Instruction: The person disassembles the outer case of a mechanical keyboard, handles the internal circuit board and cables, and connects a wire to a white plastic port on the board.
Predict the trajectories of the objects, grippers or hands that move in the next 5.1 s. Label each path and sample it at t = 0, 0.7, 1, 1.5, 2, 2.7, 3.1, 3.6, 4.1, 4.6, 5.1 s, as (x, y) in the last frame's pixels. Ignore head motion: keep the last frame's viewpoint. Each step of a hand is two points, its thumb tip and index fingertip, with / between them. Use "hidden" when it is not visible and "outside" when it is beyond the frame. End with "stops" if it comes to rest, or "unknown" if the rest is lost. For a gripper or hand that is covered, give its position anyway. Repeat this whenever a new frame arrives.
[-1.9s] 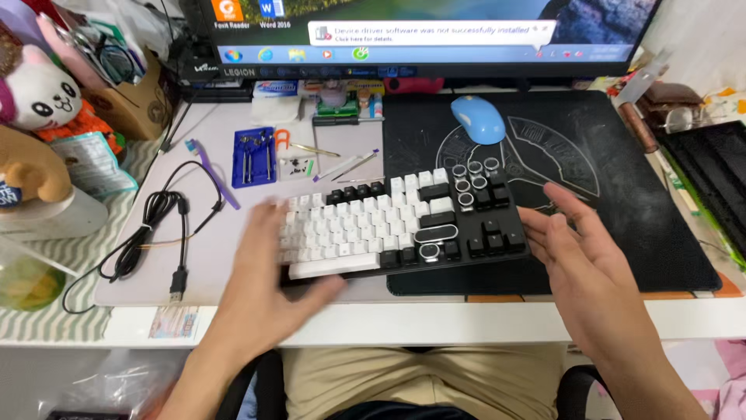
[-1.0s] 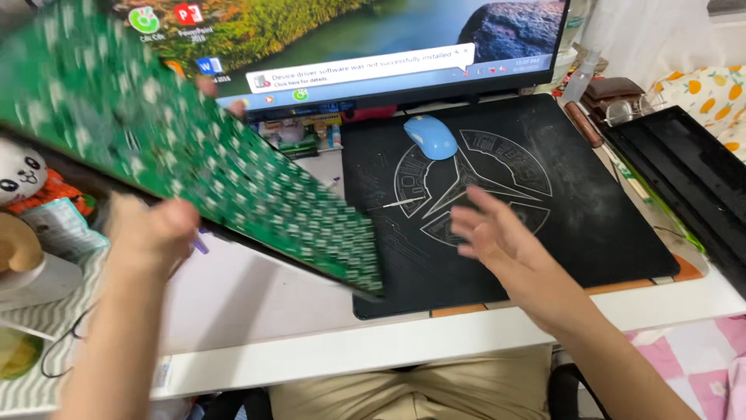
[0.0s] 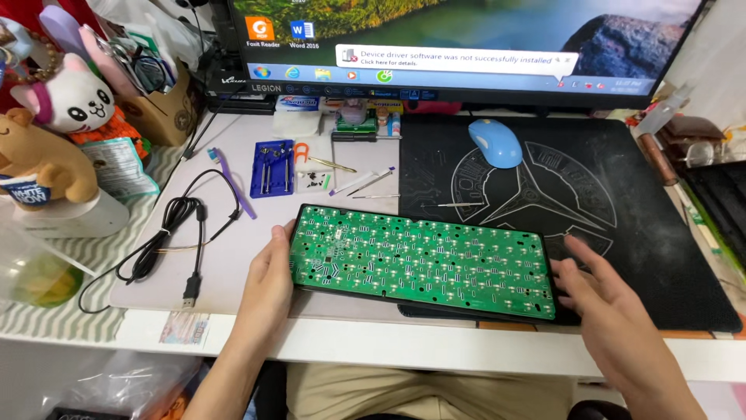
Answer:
keyboard with green circuit board underside: (422, 261) (426, 237) stops
silver precision screwdriver with long dark tip: (375, 196) (375, 196) (375, 196) (410, 189) hidden hidden hidden (285, 157) (232, 192) (282, 165) (265, 147)
silver precision screwdriver: (460, 205) (460, 205) (460, 205) (454, 171) (409, 182) (409, 177) (401, 175) (388, 173) (407, 189) (348, 182) (287, 176)
small silver precision screwdriver: (371, 183) (371, 183) (371, 183) (371, 183) (385, 156) (380, 164) (380, 164) (380, 164) (398, 176) hidden hidden
left hand: (279, 227)/(299, 221) (295, 177)/(292, 177) (293, 182)/(290, 176) (397, 192)/(393, 168) (378, 170)/(376, 172) (287, 177)/(287, 175) (281, 219)/(283, 211) (300, 169)/(297, 164) (254, 194)/(247, 184) (315, 156)/(313, 157) (281, 162)/(283, 158)
right hand: (570, 267)/(563, 239) (562, 237)/(560, 210) (490, 190)/(487, 182) (460, 176)/(460, 174) (403, 189)/(409, 167) (402, 178)/(414, 173) (332, 164)/(350, 170) (391, 155)/(391, 158) (414, 183)/(420, 176) (318, 167)/(326, 174) (280, 166)/(295, 167)

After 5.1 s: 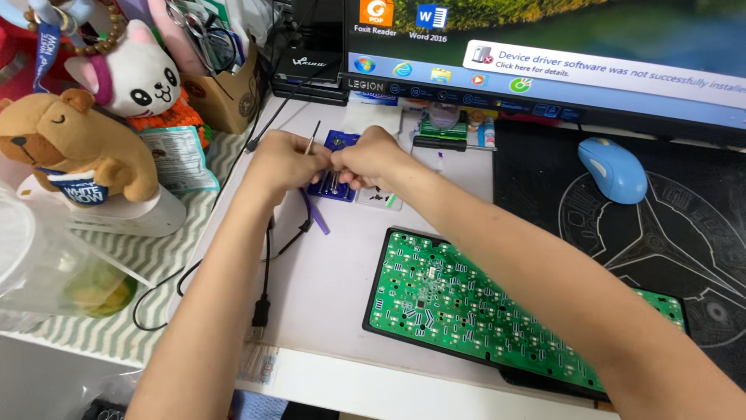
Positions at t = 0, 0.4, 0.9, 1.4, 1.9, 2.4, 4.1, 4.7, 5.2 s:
black plastic keyboard bottom case: hidden hidden hidden hidden hidden hidden hidden (470, 327) (498, 339)
silver precision screwdriver with long dark tip: (311, 142) (314, 142) (311, 149) (313, 148) (314, 146) (310, 139) (330, 214) (318, 251) (338, 285)
small silver precision screwdriver: hidden hidden hidden (388, 154) (348, 165) (347, 180) stops
left hand: (328, 162)/(331, 158) (331, 167)/(331, 158) (318, 173)/(314, 167) (331, 170)/(324, 163) (324, 170)/(323, 163) (324, 151)/(319, 155) (319, 212)/(320, 235) (326, 258)/(312, 250) (339, 274)/(304, 304)
right hand: (328, 168)/(344, 170) (345, 171)/(350, 170) (337, 168)/(345, 174) (373, 153)/(378, 156) (349, 143)/(346, 148) (359, 142)/(351, 145) unknown

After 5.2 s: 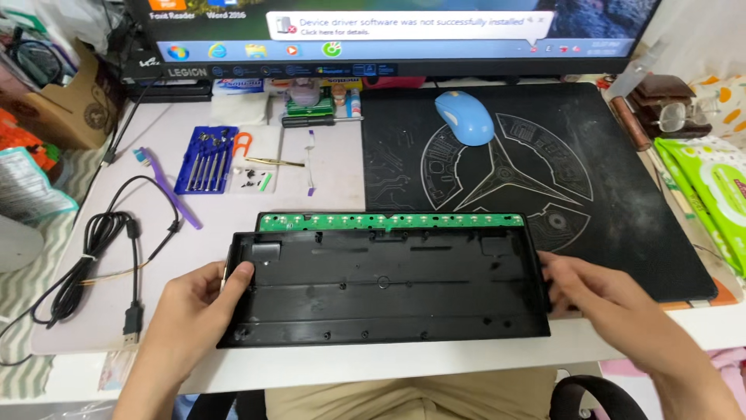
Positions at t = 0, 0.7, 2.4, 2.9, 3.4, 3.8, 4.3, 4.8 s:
keyboard with green circuit board underside: (392, 222) (448, 156) (444, 186) stops
black plastic keyboard bottom case: (385, 287) (444, 206) (346, 305) stops
bundled black USB cable: (89, 257) (89, 257) (89, 257) (70, 264) (33, 253) (260, 245) (276, 240) (224, 220)
silver precision screwdriver with long dark tip: (224, 275) (305, 193) (381, 282) (432, 275) (490, 266) (543, 258) stops
left hand: (248, 267)/(214, 305) (323, 184)/(297, 218) (387, 320)/(356, 236) (112, 270)/(68, 239) (76, 248)/(87, 217) (290, 232)/(302, 209) (283, 235)/(299, 214) (248, 218)/(265, 205)
right hand: (556, 269)/(536, 254) (573, 203)/(573, 188) (413, 256)/(410, 237) unknown

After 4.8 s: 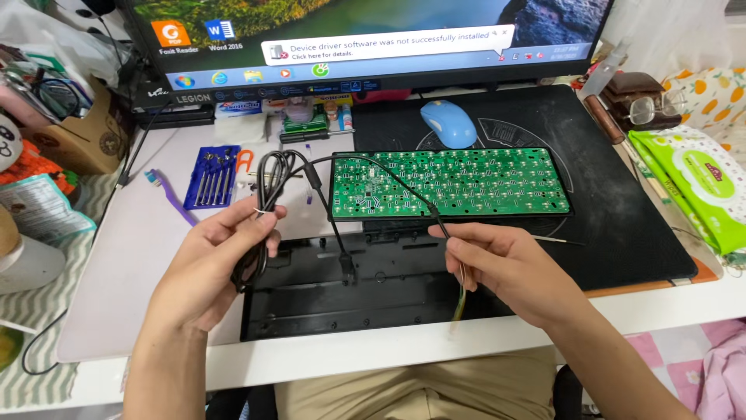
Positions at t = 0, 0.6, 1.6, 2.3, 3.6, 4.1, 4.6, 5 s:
bundled black USB cable: (263, 212) (199, 168) (100, 176) (114, 186) (229, 244) stops
left hand: (273, 220)/(286, 209) (200, 179)/(198, 159) (85, 181)/(94, 158) (181, 213)/(137, 171) (326, 273)/(326, 254) (354, 232)/(363, 231) (359, 227)/(367, 224) (194, 197)/(182, 214)
right hand: (452, 245)/(429, 230) (419, 308)/(418, 305) (422, 254)/(413, 263) (419, 264)/(416, 273) (467, 258)/(465, 261) (418, 316)/(424, 310) (404, 317)/(407, 315) (401, 402)/(394, 310)

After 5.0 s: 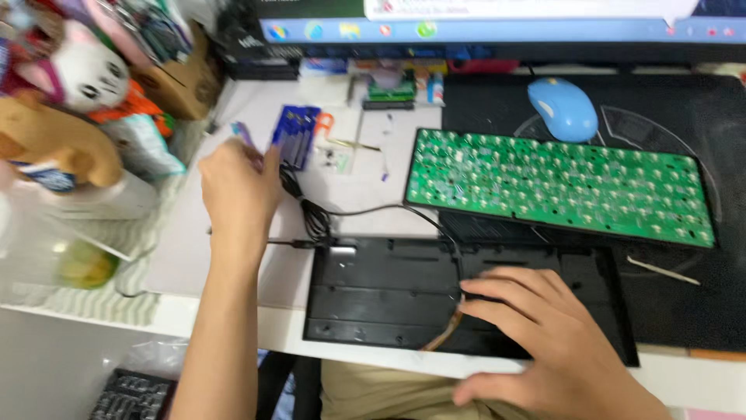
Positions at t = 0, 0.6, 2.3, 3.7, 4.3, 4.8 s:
purple toothbrush: (247, 140) (239, 161) hidden hidden hidden hidden
left hand: (273, 150)/(260, 166) (240, 175)/(243, 194) (399, 235)/(402, 230) (461, 217)/(460, 241) (466, 212)/(454, 239) (469, 223)/(453, 245)
right hand: (450, 401)/(462, 307) (469, 309)/(484, 296) (707, 217)/(710, 215) (474, 263)/(488, 290) (480, 257)/(490, 283) (471, 260)/(486, 291)

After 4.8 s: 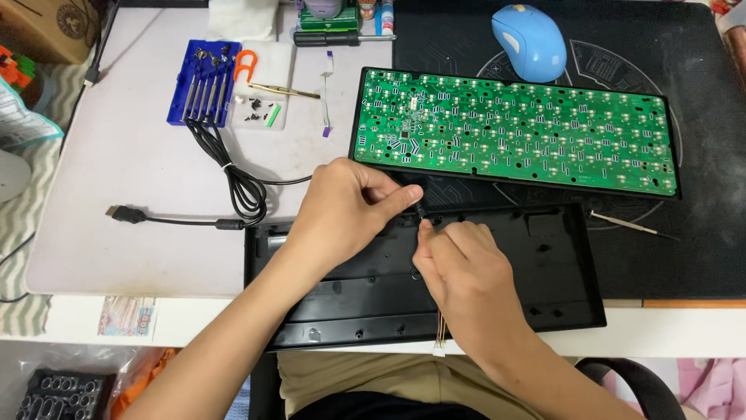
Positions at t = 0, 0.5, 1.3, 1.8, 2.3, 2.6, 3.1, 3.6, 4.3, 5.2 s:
bundled black USB cable: (228, 166) (238, 162) (242, 160) (232, 166) (232, 165) (235, 165) (234, 163) (231, 168) (241, 166) (257, 158)
left hand: (420, 191)/(403, 215) (420, 200)/(414, 216) (419, 200)/(413, 215) (422, 193)/(415, 206) (418, 198)/(413, 199) (412, 200)/(411, 201) (411, 199)/(415, 200) (420, 195)/(416, 201) (416, 197)/(410, 203) (413, 203)/(416, 198)
right hand: (422, 232)/(437, 265) (417, 231)/(434, 268) (418, 232)/(434, 264) (420, 231)/(430, 257) (422, 233)/(422, 235) (426, 233)/(425, 233) (424, 234)/(422, 235) (420, 232)/(425, 230) (429, 225)/(437, 263) (421, 229)/(438, 260)

